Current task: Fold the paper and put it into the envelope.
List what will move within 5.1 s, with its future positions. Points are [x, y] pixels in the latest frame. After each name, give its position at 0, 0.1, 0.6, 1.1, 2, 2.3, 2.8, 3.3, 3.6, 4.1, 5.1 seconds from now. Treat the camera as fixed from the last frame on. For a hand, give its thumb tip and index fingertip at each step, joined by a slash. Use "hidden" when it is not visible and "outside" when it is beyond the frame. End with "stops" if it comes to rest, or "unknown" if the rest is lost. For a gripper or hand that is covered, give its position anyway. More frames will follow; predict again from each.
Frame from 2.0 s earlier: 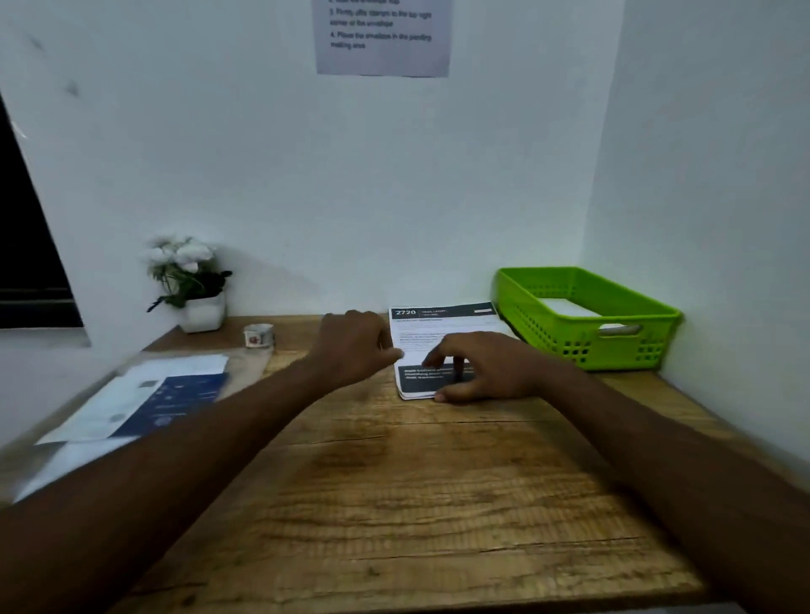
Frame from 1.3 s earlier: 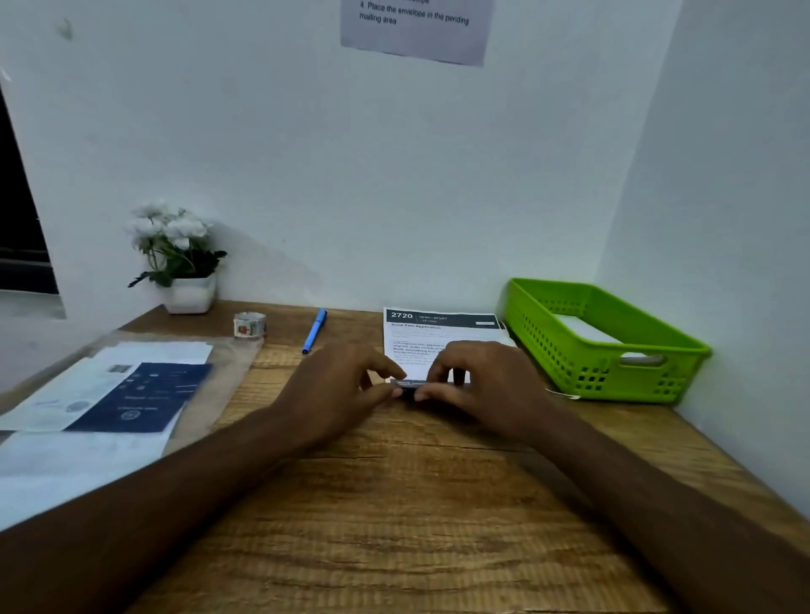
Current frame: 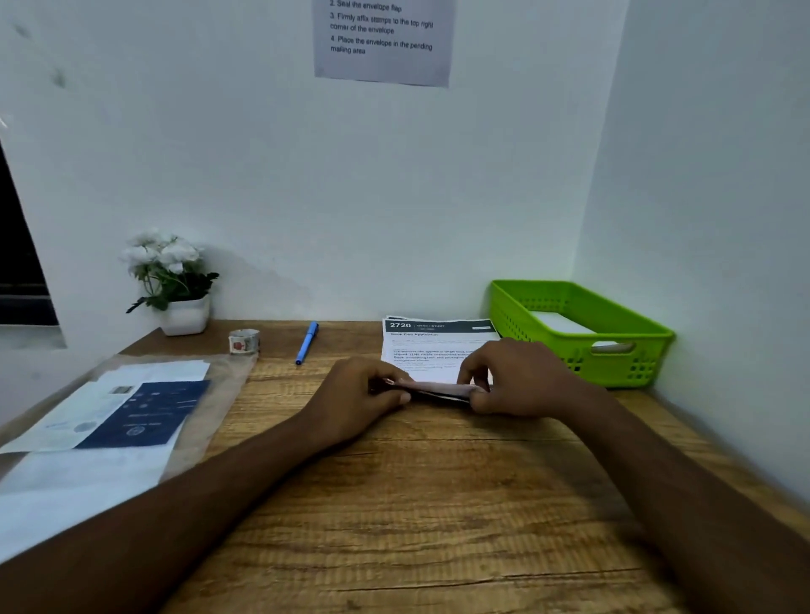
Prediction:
printed paper sheet numbered 2720: [434, 361] [434, 357] [425, 359] [393, 409] [414, 454] [413, 456] [419, 469] [410, 487] [407, 491] [403, 497] [417, 462]
left hand: [408, 395]/[413, 375] [402, 394]/[400, 355] [366, 382]/[352, 341] [348, 367]/[330, 349] [348, 390]/[327, 358] [340, 387]/[324, 356] [319, 400]/[325, 386] [318, 396]/[334, 399] [345, 419]/[345, 396] [347, 426]/[350, 395] [342, 400]/[339, 384]
right hand: [468, 393]/[457, 383] [468, 389]/[448, 376] [453, 384]/[429, 366] [389, 480]/[368, 462] [459, 380]/[472, 375] [451, 409]/[456, 352] [469, 402]/[462, 389] [496, 400]/[449, 407] [460, 428]/[447, 399] [462, 433]/[462, 412] [467, 411]/[470, 401]

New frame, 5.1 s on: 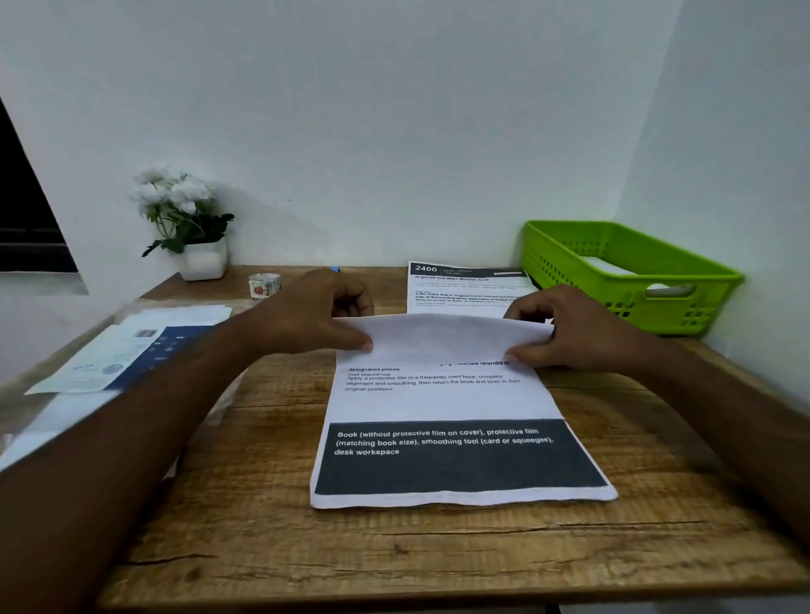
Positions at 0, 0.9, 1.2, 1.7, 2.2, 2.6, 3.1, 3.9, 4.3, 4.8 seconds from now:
printed paper sheet numbered 2720: [453, 408] [452, 427] [451, 428] [451, 423] [448, 387] [446, 372] [446, 412] [436, 429] [451, 426] [440, 447]
left hand: [373, 345]/[370, 327] [355, 380]/[378, 378] [377, 390]/[389, 362] [383, 401]/[396, 364] [389, 371]/[386, 336] [390, 371]/[381, 348] [372, 408]/[405, 393] [418, 443]/[431, 400] [389, 446]/[390, 414] [352, 465]/[357, 431]
right hand: [506, 357]/[511, 346] [550, 357]/[487, 379] [509, 406]/[481, 372] [512, 408]/[475, 355] [498, 374]/[483, 326] [498, 363]/[496, 348] [502, 407]/[473, 395] [477, 441]/[443, 412] [574, 426]/[553, 411] [497, 371]/[493, 367]

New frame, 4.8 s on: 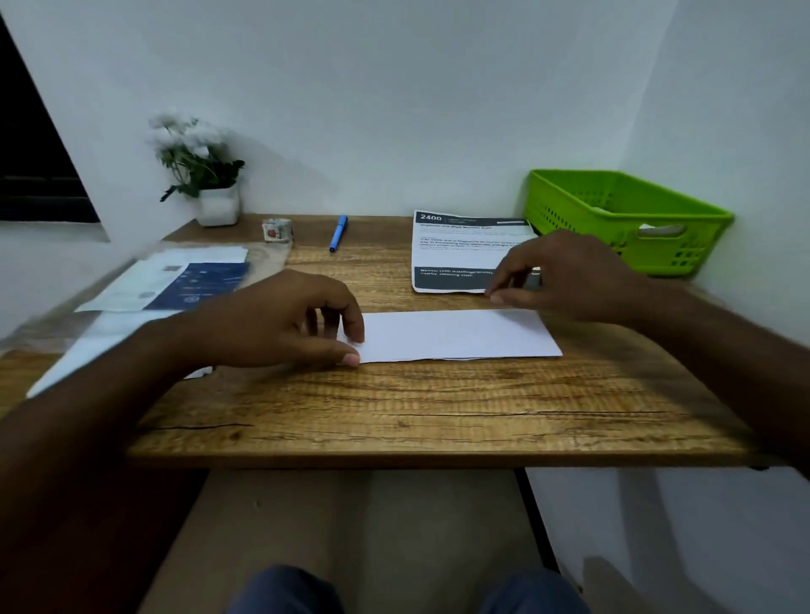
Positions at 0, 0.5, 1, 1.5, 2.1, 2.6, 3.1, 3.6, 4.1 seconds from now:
long white envelope: [116, 327] [116, 327] [116, 327] [116, 327] [56, 326] [64, 268] [195, 146] [299, 223] [341, 264]
left hand: [362, 357]/[367, 339] [242, 334]/[249, 311] [118, 300]/[121, 295] [124, 312]/[128, 303] outside/[100, 285] [113, 314]/[113, 284] [155, 163]/[163, 189] [305, 154]/[274, 195] [343, 195]/[333, 214]
right hand: [492, 297]/[489, 295] [325, 314]/[320, 314] [134, 376]/[143, 352] [189, 375]/[140, 351] [160, 295]/[155, 296] [171, 221]/[158, 222] [359, 104]/[346, 78] [440, 193]/[422, 181] [423, 273]/[420, 255]

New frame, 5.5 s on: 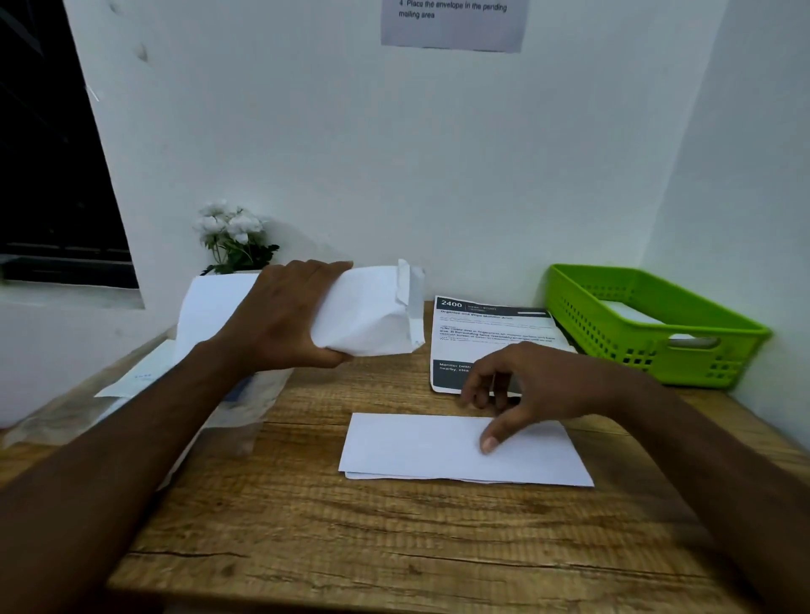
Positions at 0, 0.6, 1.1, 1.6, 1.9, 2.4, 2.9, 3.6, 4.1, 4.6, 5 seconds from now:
printed paper sheet numbered 2720: [462, 449] [469, 415] [500, 324] [499, 358] [505, 366] [499, 376] [471, 327] hidden hidden hidden hidden
long white envelope: [323, 310] [320, 309] [318, 308] [326, 318] [335, 324] [365, 347] [349, 329] [373, 330] [383, 324] [387, 367] [379, 384]
left hand: [351, 356]/[348, 269] [338, 355]/[342, 270] [338, 355]/[341, 271] [348, 366]/[354, 274] [356, 373]/[364, 274] [385, 399]/[399, 293] [374, 383]/[368, 273] [416, 389]/[399, 267] [431, 360]/[399, 252] [468, 263]/[451, 262] [453, 270]/[457, 272]
right hand: [476, 446]/[464, 408] [475, 407]/[462, 381] [512, 318]/[508, 300] [508, 342]/[496, 319] [512, 349]/[498, 328] [479, 337]/[485, 315] [507, 340]/[489, 339] [472, 318]/[469, 312] [472, 320]/[480, 295] [493, 308]/[486, 281] [473, 312]/[466, 307]

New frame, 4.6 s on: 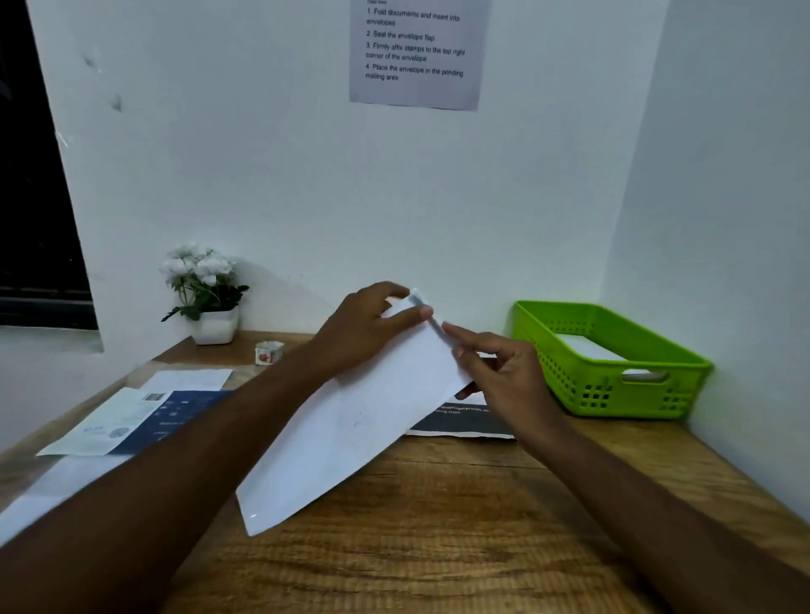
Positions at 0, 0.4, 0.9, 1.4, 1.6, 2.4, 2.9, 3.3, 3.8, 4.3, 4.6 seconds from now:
long white envelope: [352, 411] [344, 429] [338, 432] [337, 430] [352, 428] [471, 433] [453, 376] [432, 450] [434, 474] [424, 482] [419, 485]
left hand: [429, 307]/[415, 305] [416, 313]/[420, 315] [426, 322]/[419, 316] [381, 287]/[388, 288] [378, 289]/[389, 286] [363, 363]/[363, 355] [334, 389]/[341, 362] [310, 455]/[338, 451] [299, 464]/[327, 477] [406, 489]/[403, 453] [402, 491]/[406, 455]
right hand: [456, 349]/[447, 324] [435, 354]/[429, 349] [434, 360]/[432, 339] [446, 343]/[440, 332] [442, 336]/[438, 337] [467, 397]/[459, 367] [528, 371]/[524, 365] [543, 498]/[523, 478] [525, 536]/[517, 514] [428, 487]/[414, 460] [428, 497]/[405, 470]

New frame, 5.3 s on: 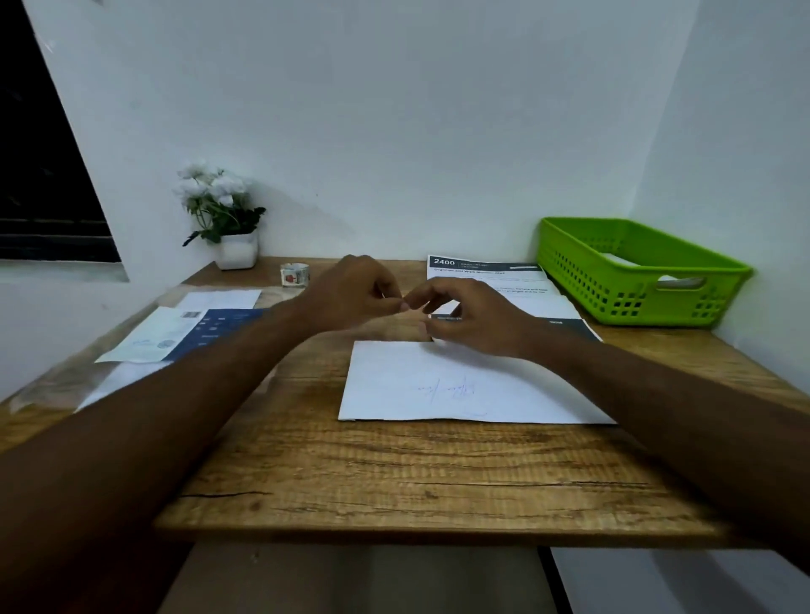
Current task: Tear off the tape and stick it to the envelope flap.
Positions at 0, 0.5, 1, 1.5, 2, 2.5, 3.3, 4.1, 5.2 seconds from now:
small roll of printed tape: [295, 275] [289, 273] [284, 271] [305, 253] [365, 264] [371, 268] [372, 266] [376, 276] [377, 271]
left hand: [406, 304]/[398, 307] [298, 273]/[300, 269] [271, 276]/[268, 262] [329, 273]/[316, 238] [379, 290]/[380, 273] [378, 300]/[383, 249] [385, 291]/[382, 253] [388, 300]/[386, 276] [380, 310]/[380, 258]
right hand: [422, 323]/[408, 308] [330, 289]/[323, 276] [301, 269]/[297, 269] [325, 258]/[325, 262] [380, 275]/[372, 253] [381, 284]/[379, 257] [387, 279]/[389, 280] [391, 284]/[400, 281] [383, 293]/[382, 262]

